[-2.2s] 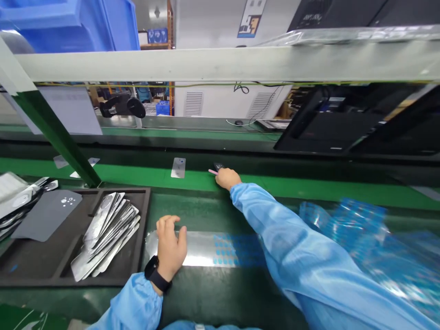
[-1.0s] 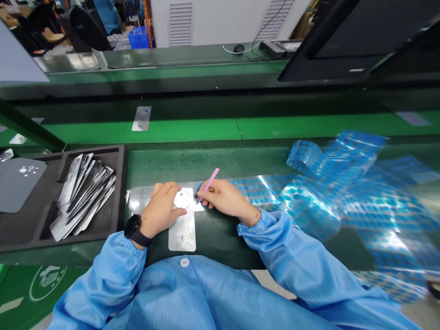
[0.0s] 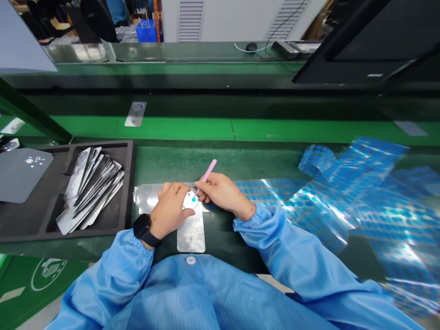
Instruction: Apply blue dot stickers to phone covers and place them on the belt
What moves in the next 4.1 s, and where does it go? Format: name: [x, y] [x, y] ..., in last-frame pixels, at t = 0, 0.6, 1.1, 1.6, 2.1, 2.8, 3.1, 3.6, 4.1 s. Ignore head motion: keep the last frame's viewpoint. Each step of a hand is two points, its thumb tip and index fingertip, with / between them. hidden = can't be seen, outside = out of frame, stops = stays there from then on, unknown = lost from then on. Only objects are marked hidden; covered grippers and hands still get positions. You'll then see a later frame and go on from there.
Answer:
pink tweezers: [206, 176] [206, 176] [205, 175] [205, 176] [202, 198] [194, 208] [190, 185] [200, 111] [227, 171]
silver phone cover: [190, 221] [190, 221] [190, 221] [190, 221] [191, 221] [192, 222] [194, 219] [186, 126] [167, 125]
silver phone cover: hidden hidden hidden hidden hidden hidden hidden [79, 174] [64, 173]
left hand: [190, 212]/[191, 195] [191, 212]/[192, 195] [190, 212]/[191, 195] [190, 212]/[194, 200] [190, 212]/[191, 200] [193, 211]/[187, 192] [193, 206]/[185, 189] [85, 170]/[66, 166] [57, 165]/[45, 160]
right hand: [193, 183]/[197, 190] [194, 184]/[197, 191] [194, 185]/[196, 191] [193, 185]/[195, 191] [207, 200]/[198, 200] [200, 208]/[192, 202] [190, 194]/[191, 190] [188, 126]/[193, 123] [219, 171]/[215, 179]

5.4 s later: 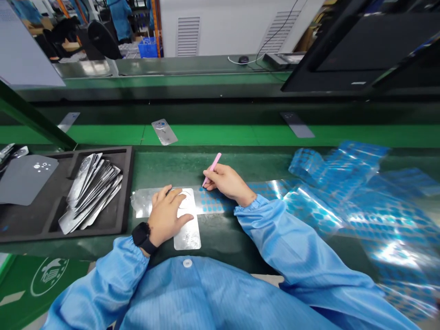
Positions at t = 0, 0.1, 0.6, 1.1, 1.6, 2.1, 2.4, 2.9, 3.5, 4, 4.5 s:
pink tweezers: [212, 170] [214, 170] [197, 177] [196, 178] [198, 178] [189, 212] [190, 214] [192, 191] [196, 118] [226, 162] [214, 174]
silver phone cover: [186, 220] [186, 220] [187, 220] [186, 220] [187, 220] [186, 220] [186, 220] [189, 224] [170, 112] stops
silver phone cover: hidden hidden hidden hidden hidden hidden hidden hidden [71, 187] [75, 172] hidden
blue dot sticker: [201, 190] [202, 191] [189, 200] [189, 200] [189, 200] hidden hidden hidden hidden hidden hidden
left hand: [189, 216]/[186, 198] [190, 217]/[186, 198] [191, 220]/[184, 205] [192, 220]/[184, 206] [191, 219]/[189, 204] [192, 215]/[185, 201] [193, 215]/[184, 201] [197, 217]/[186, 196] [71, 183]/[59, 183] [61, 176]/[55, 175] unknown
right hand: [203, 173]/[206, 178] [203, 174]/[205, 181] [189, 182]/[192, 190] [189, 183]/[192, 190] [191, 182]/[193, 187] [194, 210]/[189, 208] [195, 211]/[190, 209] [190, 198]/[188, 191] [186, 131]/[190, 129] [216, 159]/[213, 168] [203, 180]/[205, 184]

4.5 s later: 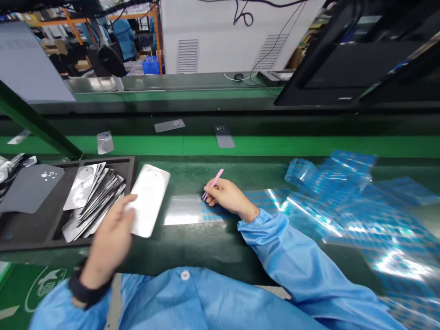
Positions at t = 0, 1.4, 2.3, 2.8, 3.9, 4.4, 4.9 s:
pink tweezers: [213, 183] [202, 183] [201, 183] [201, 183] [192, 215] [190, 188] [209, 122]
silver phone cover: hidden [191, 228] [190, 227] [189, 227] [191, 227] [192, 222] [189, 136]
silver phone cover with gray back: [224, 137] [224, 137] [224, 137] [224, 137] [224, 137] [224, 137] [159, 130]
right hand: [202, 189]/[205, 193] [192, 189]/[195, 196] [193, 190]/[194, 195] [192, 190]/[194, 194] [195, 216]/[191, 212] [191, 197]/[190, 190] [201, 134]/[204, 132]

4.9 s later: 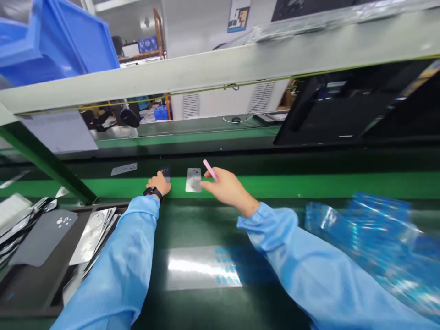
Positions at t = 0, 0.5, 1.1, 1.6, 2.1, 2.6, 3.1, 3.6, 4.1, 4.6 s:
pink tweezers: [210, 171] [239, 224] [225, 243] [224, 241] [214, 238] [214, 238] [213, 239] [214, 237] [213, 238] [207, 279]
silver phone cover: [194, 180] [104, 195] stops
silver phone cover with gray back: [165, 176] [163, 182] [196, 281] [197, 287] [203, 294] stops
blue dot sticker: hidden hidden hidden [216, 266] [204, 264] stops
left hand: [168, 184]/[161, 177] [152, 189]/[156, 185] [173, 285]/[177, 278] [194, 280]/[193, 258] [199, 283]/[199, 260] [200, 285]/[200, 261] [199, 284]/[200, 262] [196, 284]/[204, 272] [196, 283]/[204, 272] [197, 284]/[200, 266]
right hand: [204, 182]/[206, 179] [228, 224]/[226, 233] [212, 251]/[217, 254] [210, 247]/[217, 256] [204, 244]/[207, 253] [204, 244]/[207, 253] [204, 245]/[207, 253] [204, 246]/[207, 252] [203, 246]/[206, 252] [216, 278]/[206, 270]

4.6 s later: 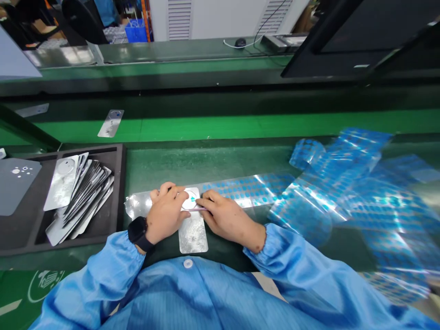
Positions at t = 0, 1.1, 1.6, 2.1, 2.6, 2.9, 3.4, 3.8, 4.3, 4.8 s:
pink tweezers: [195, 209] [194, 213] [197, 188] [201, 97] [221, 173] [216, 183] [212, 186] [213, 185] [202, 179] [201, 180]
silver phone cover with gray back: [192, 221] [192, 222] [192, 223] [176, 124] [173, 122] stops
silver phone cover: [61, 182] [61, 182] [61, 182] [46, 183] [28, 184] [166, 215] [183, 222] [183, 223] stops
blue dot sticker: hidden hidden hidden hidden hidden hidden [205, 208] [205, 209] [192, 204] [191, 204]
right hand: [204, 207]/[195, 202] [198, 212]/[192, 207] [195, 201]/[194, 193] [187, 117]/[191, 110] [209, 175]/[210, 183] [204, 192]/[207, 195] [203, 195]/[205, 199] [201, 192]/[208, 199] [191, 188]/[195, 194] [191, 188]/[194, 194]

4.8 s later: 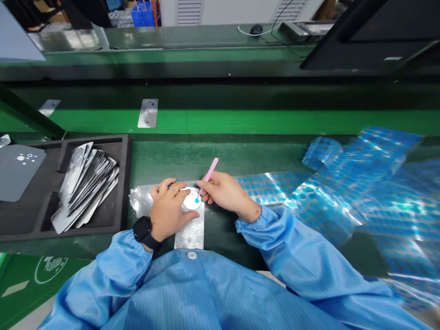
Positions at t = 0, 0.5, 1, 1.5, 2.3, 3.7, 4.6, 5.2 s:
pink tweezers: [208, 175] [209, 175] [209, 175] [209, 175] [207, 195] [213, 86] [224, 167] [211, 166]
silver phone cover: [190, 219] [190, 219] [190, 219] [191, 219] [191, 219] [187, 121] [176, 103] [176, 103]
silver phone cover: hidden hidden hidden hidden hidden [65, 173] [143, 184] [176, 202]
left hand: [195, 214]/[191, 194] [196, 214]/[191, 194] [196, 215]/[190, 194] [195, 214]/[190, 194] [195, 213]/[193, 201] [78, 169]/[69, 166] [137, 194]/[140, 181] [168, 205]/[172, 197]
right hand: [197, 183]/[200, 189] [197, 184]/[201, 189] [198, 183]/[202, 189] [197, 184]/[200, 190] [210, 196]/[203, 198] [196, 112]/[201, 107] [210, 166]/[208, 171] [200, 172]/[200, 177]

